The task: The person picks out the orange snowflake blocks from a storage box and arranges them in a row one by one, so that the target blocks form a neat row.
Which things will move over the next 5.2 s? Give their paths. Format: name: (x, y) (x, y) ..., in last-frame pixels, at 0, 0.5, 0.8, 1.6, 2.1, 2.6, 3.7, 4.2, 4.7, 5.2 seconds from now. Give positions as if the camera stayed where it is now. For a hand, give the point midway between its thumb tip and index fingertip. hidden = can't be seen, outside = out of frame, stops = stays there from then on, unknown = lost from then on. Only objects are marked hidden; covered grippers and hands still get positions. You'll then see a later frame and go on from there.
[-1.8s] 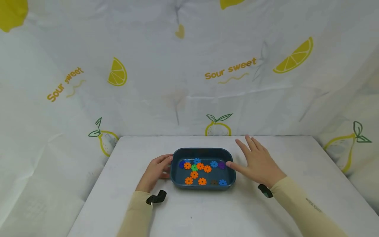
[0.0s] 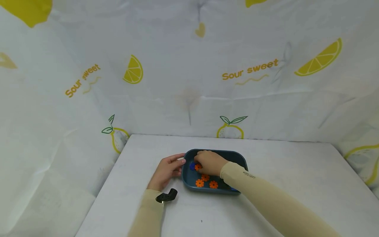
orange snowflake block: (198, 167) (198, 166) (211, 158) (259, 165) (259, 171) (259, 173) stops
right hand: (200, 169) (200, 168) (212, 162) (261, 167) (262, 172) (262, 175) (269, 174) (257, 159) (218, 164) (215, 172)

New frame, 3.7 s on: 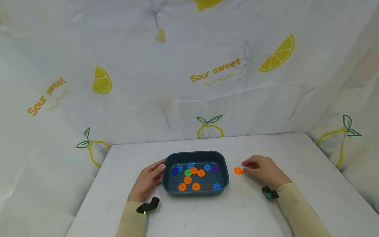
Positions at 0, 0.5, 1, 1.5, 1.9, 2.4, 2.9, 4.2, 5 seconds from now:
orange snowflake block: (194, 170) (194, 170) (194, 170) (193, 171) (193, 171) (192, 169) (190, 162) (240, 163) (249, 169)
right hand: (247, 169) (234, 156) (197, 165) (196, 173) (196, 173) (195, 172) (192, 167) (245, 165) (252, 172)

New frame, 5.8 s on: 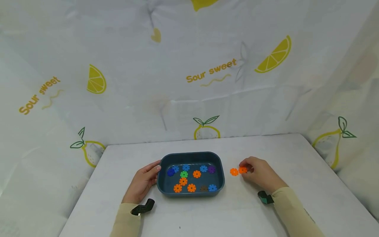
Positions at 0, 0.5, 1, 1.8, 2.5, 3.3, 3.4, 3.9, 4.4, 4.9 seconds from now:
orange snowflake block: (197, 174) (197, 174) (197, 174) (197, 174) (196, 174) (193, 173) (193, 173) (199, 164) (211, 162) (229, 161)
right hand: (246, 173) (247, 173) (247, 168) (200, 166) (198, 176) (196, 176) (196, 176) (200, 168) (214, 165) (232, 163)

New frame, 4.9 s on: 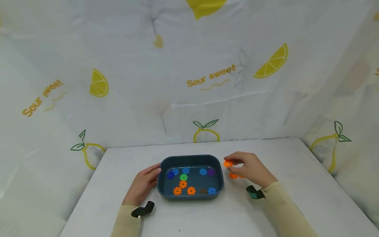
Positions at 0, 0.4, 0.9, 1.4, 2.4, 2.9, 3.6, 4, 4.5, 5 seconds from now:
orange snowflake block: (228, 163) (245, 168) (251, 171) stops
right hand: (231, 165) (249, 169) (254, 173) (253, 173) (253, 174) (253, 173) (252, 170) (226, 159) (188, 169) (183, 186)

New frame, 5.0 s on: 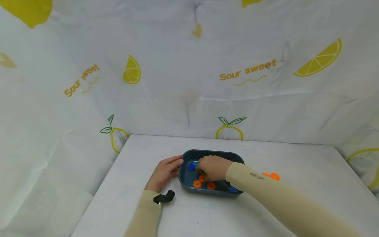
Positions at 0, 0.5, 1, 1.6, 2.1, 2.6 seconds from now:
orange snowflake block: (203, 178) (202, 178) (203, 176) (202, 175) (201, 172) (202, 168)
right hand: (205, 181) (204, 181) (205, 179) (204, 177) (203, 175) (205, 172)

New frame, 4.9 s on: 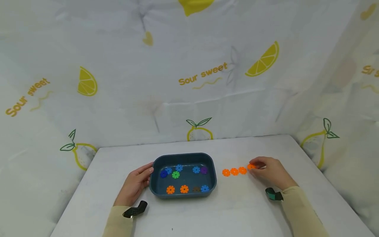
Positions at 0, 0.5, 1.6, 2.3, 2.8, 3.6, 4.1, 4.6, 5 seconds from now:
right hand: (255, 169) (255, 170) (254, 171) (255, 171) (254, 171) (255, 171) (255, 171) (255, 170) (245, 162)

